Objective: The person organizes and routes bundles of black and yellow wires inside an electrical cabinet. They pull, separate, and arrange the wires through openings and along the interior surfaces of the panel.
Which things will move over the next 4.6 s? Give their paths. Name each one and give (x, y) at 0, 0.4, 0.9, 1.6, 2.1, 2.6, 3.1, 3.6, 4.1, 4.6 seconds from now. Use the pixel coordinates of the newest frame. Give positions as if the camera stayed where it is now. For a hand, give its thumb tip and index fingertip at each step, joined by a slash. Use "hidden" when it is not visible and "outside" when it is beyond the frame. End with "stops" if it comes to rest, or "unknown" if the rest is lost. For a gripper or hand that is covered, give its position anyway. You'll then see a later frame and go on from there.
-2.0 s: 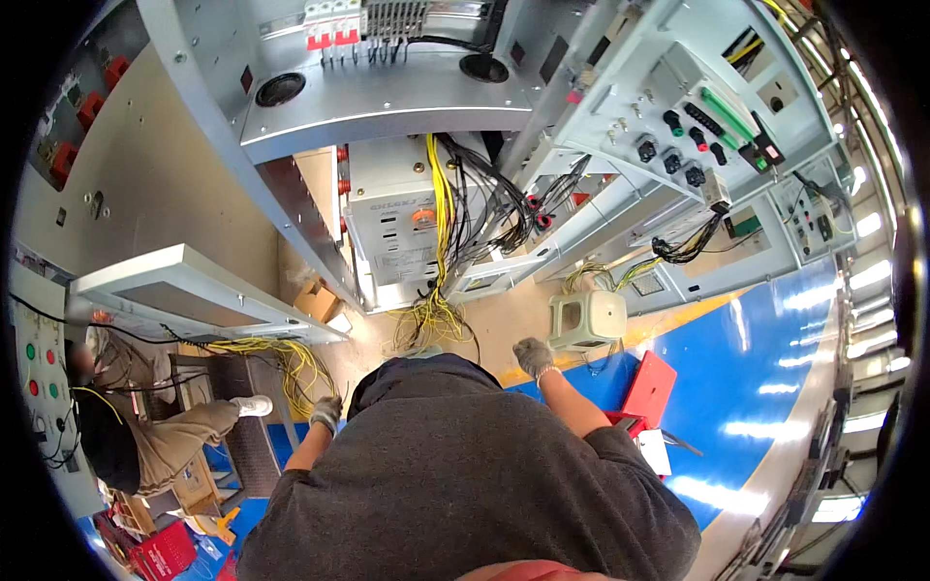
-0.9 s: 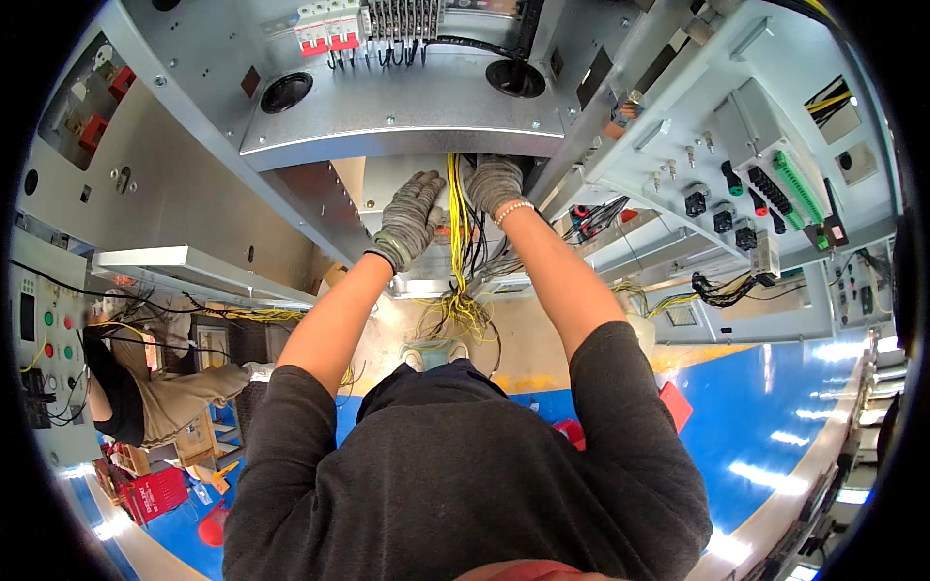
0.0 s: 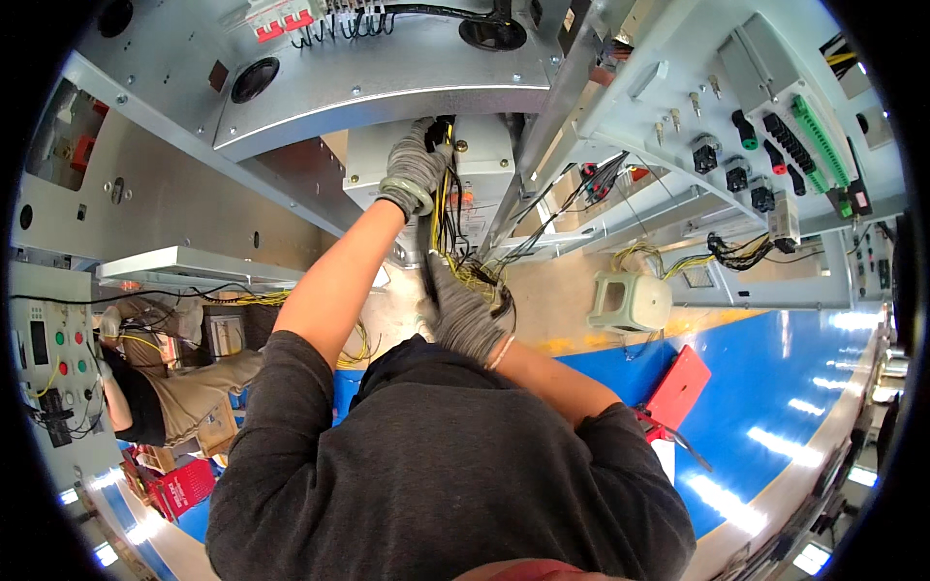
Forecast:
black and yellow wire bundle: (446, 211) (434, 206) (440, 209) (454, 220) (443, 215) (467, 226) (471, 239) (431, 202) (447, 207) (454, 214)
left hand: (447, 148)/(431, 123) (423, 152)/(425, 135) (347, 290)/(360, 280) (439, 146)/(429, 134) (465, 148)/(438, 142) (460, 142)/(456, 159) (460, 137)/(461, 161) (437, 128)/(457, 149) (446, 162)/(454, 155) (451, 181)/(448, 180)
right hand: (426, 299)/(439, 256) (466, 179)/(473, 159) (427, 144)/(443, 143) (441, 194)/(432, 209) (424, 214)/(435, 202) (487, 308)/(503, 310) (508, 341)/(514, 331) (440, 195)/(450, 183) (446, 228)/(448, 215) (466, 239)/(474, 226)

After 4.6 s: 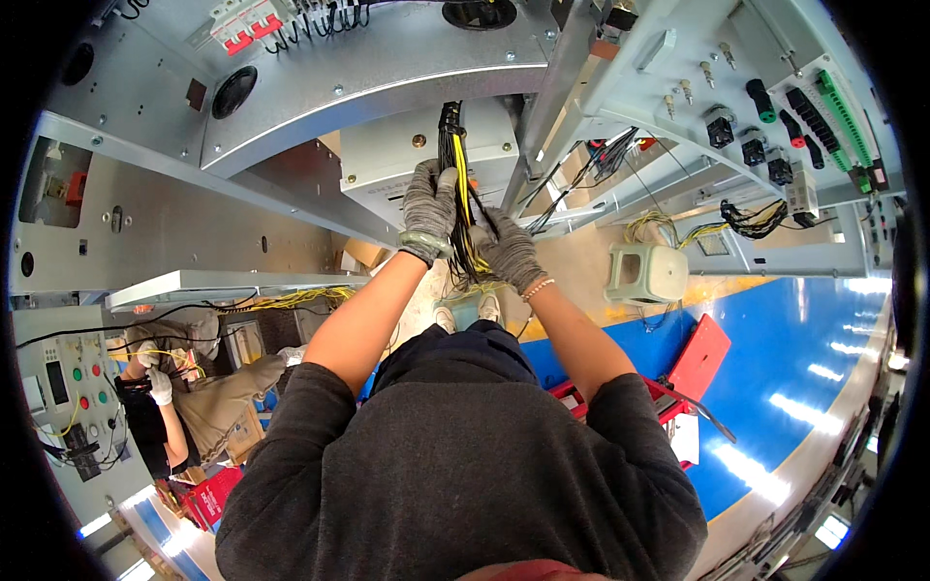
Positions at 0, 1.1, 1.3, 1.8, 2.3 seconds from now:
black and yellow wire bundle: (461, 200) (460, 213) (456, 215) (464, 210) (443, 215)
left hand: (453, 170)/(450, 169) (449, 188)/(455, 185) (442, 181)/(448, 177) (459, 182)/(461, 185) (429, 171)/(449, 194)
right hand: (475, 227)/(482, 213) (451, 150)/(473, 151) (446, 160)/(468, 156) (462, 306)/(458, 292) (449, 144)/(456, 132)

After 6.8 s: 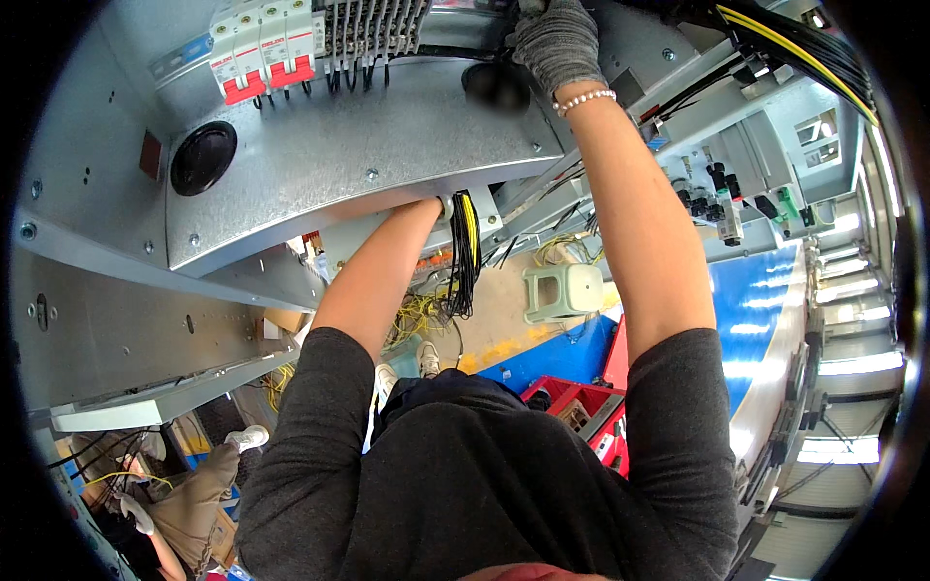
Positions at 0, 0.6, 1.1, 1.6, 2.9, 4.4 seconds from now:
right hand: (532, 10)/outside outside outside outside outside (480, 280)/(488, 254)

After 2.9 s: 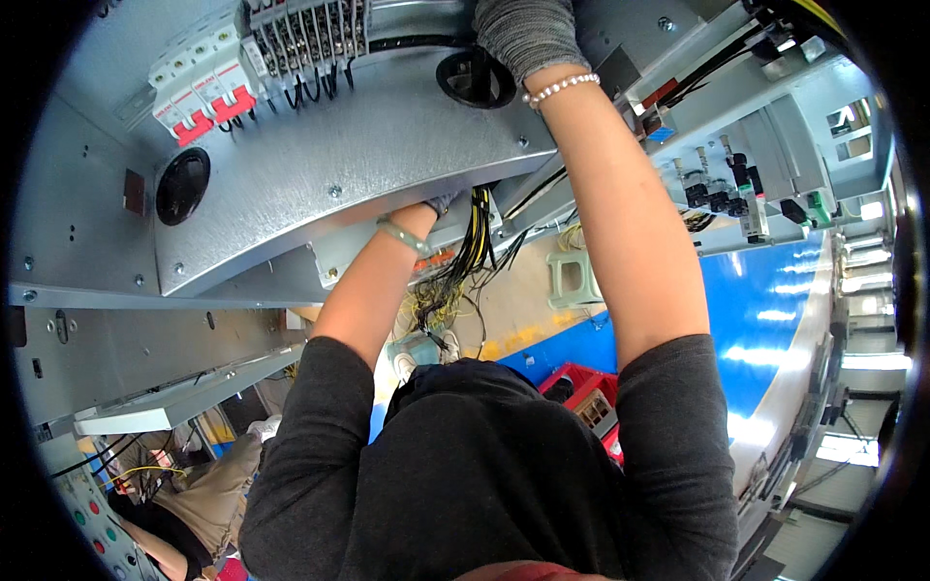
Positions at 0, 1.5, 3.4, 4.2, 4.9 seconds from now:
black and yellow wire bundle: (474, 240) (460, 239) (468, 242) (468, 246) (451, 249)
left hand: (475, 154)/(467, 154) (446, 151)/(437, 148) (471, 158)/(465, 151) (481, 146)/(472, 131) (478, 150)/(460, 140)
right hand: outside (476, 284)/(485, 257) outside/(492, 6) (519, 29)/outside (533, 449)/(532, 449)

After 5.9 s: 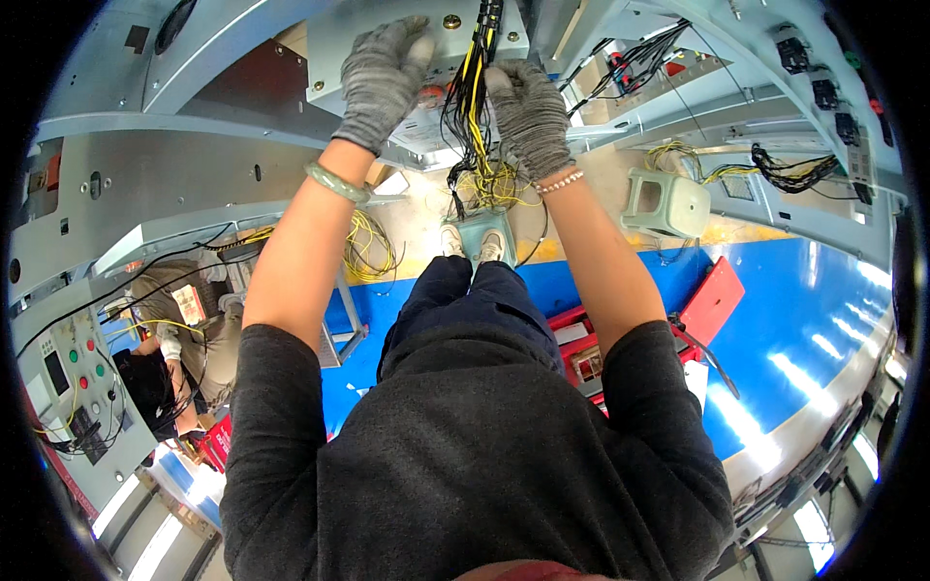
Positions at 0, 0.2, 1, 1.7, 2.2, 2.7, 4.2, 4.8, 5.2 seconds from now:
black and yellow wire bundle: (472, 99) (476, 101) (455, 52) (452, 48) (475, 46) (487, 43) (495, 105) stops
thick black cable: hidden hidden hidden hidden hidden hidden (423, 145) (415, 147) (464, 94)
left hand: (434, 44)/(426, 25) (494, 34)/(467, 18) (496, 20)/(482, 9) outside/(484, 1) outside (493, 10)/outside (419, 230)/(418, 224) (318, 282)/(310, 272) (392, 295)/(386, 291)
right hand: (487, 79)/(500, 66) (501, 74)/(509, 64) (476, 69)/(473, 76) (450, 69)/(468, 71) (476, 55)/(508, 21) (486, 42)/(515, 3) (533, 294)/(539, 289) (512, 253)/(515, 250) (584, 316)/(586, 320)

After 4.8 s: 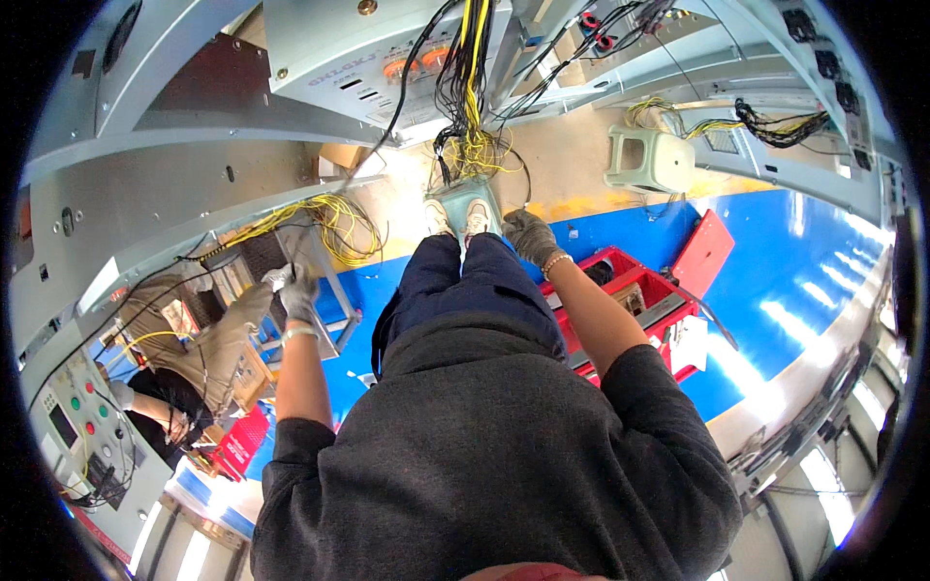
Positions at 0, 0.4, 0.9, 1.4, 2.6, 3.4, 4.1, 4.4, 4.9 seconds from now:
black and yellow wire bundle: (468, 70) (468, 70) (468, 70) (468, 70) (468, 70) (473, 106) (492, 168) (486, 168) (519, 144)
black wire bundle: hidden hidden (460, 95) (460, 95) (460, 95) (460, 95) (454, 110) (459, 116) (474, 91)
thick black cable: (392, 123) (439, 64) (439, 64) (439, 64) (439, 64) (439, 64) (439, 64) hidden hidden
light blue plastic stool: (462, 205) (462, 205) (462, 205) (462, 205) (500, 287) (499, 263) (499, 263) (499, 263) hidden
left hand: (307, 275)/(298, 266) (385, 279)/(378, 276) (387, 222)/(389, 209) (370, 271)/(371, 273) (348, 276)/(346, 270) (431, 169)/(419, 151) (423, 162)/(415, 154) (406, 179)/(404, 164) (448, 152)/(447, 131)
right hand: (505, 224)/(508, 220) (582, 280)/(584, 284) (577, 220)/(577, 213) (494, 232)/(497, 228) (484, 282)/(485, 281) (469, 158)/(494, 134) (497, 206)/(503, 200) (488, 211)/(489, 184) (493, 212)/(498, 198)

